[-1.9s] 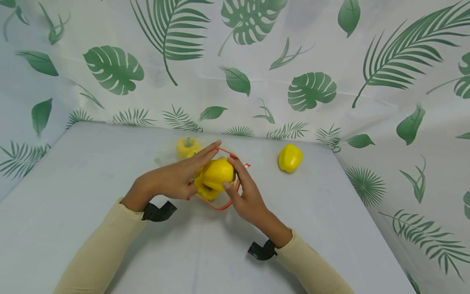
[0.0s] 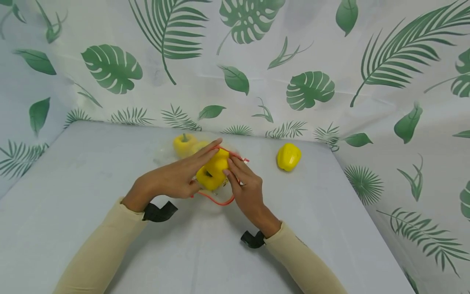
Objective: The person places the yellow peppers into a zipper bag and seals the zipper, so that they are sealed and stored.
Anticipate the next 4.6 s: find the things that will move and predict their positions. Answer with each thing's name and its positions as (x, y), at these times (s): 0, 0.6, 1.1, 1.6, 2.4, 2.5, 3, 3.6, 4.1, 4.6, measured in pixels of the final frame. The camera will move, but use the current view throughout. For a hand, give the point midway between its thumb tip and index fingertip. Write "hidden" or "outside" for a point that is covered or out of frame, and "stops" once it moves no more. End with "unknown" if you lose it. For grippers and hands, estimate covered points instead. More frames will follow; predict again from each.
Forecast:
right hand: (235, 166) (233, 164) (227, 163) (229, 163) (251, 161) (255, 158) (285, 145) (307, 147) (305, 152) (301, 154)

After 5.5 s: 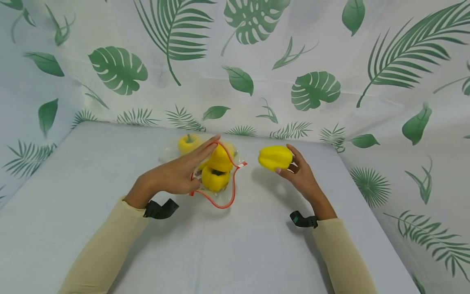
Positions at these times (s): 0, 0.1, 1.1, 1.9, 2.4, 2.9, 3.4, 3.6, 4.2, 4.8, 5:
yellow bell pepper: (275, 158) (272, 159) (265, 164) (231, 181) (221, 179) (214, 179) (209, 179) (206, 179) (204, 177) stops
right hand: (289, 156) (285, 158) (278, 164) (247, 179) (238, 178) (228, 178) (226, 176) (219, 177) (211, 176) (250, 160) (253, 159)

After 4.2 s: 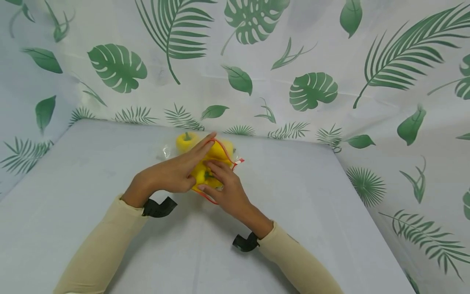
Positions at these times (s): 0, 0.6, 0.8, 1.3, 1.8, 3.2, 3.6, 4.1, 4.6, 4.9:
clear zipper bag with red seal: (204, 165) (205, 166) (205, 166) (205, 166) (206, 168) (223, 164) (225, 174) (226, 170) stops
yellow bell pepper: (221, 152) (221, 152) (221, 152) (221, 152) (220, 155) (244, 152) (247, 158) (247, 153) (249, 153) (237, 161)
yellow bell pepper: (203, 175) (201, 174) (201, 174) (201, 174) (200, 178) (206, 159) (205, 181) stops
right hand: (210, 174) (249, 158) (252, 158) (244, 162) (244, 164) (279, 150) (279, 151) (286, 148) (280, 146) (278, 146)

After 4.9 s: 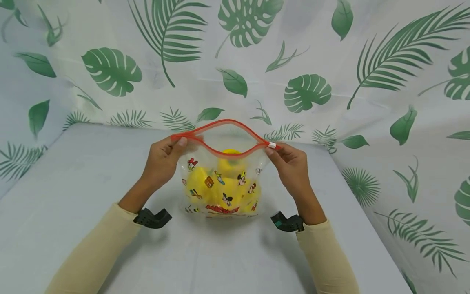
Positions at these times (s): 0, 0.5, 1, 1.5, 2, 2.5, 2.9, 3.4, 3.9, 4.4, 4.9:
yellow bell pepper: (201, 183) (198, 178) (193, 173) (197, 171) hidden hidden hidden hidden (196, 179) stops
left hand: (198, 141) (186, 131) (262, 167) (279, 145) (278, 150) (273, 149) (268, 146) (253, 142) (239, 143) (226, 141) (216, 140)

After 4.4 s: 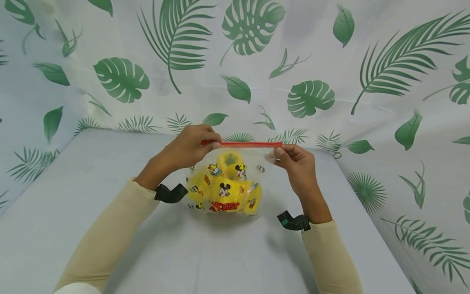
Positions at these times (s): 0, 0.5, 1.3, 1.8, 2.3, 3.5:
yellow bell pepper: (200, 185) (198, 184) (205, 182) (209, 178) (207, 178) (211, 175)
left hand: (229, 146) (220, 145) (198, 140) (205, 144) (215, 167) (213, 164)
right hand: (283, 150) (283, 150) (290, 148) (292, 146) (270, 165) (265, 180)

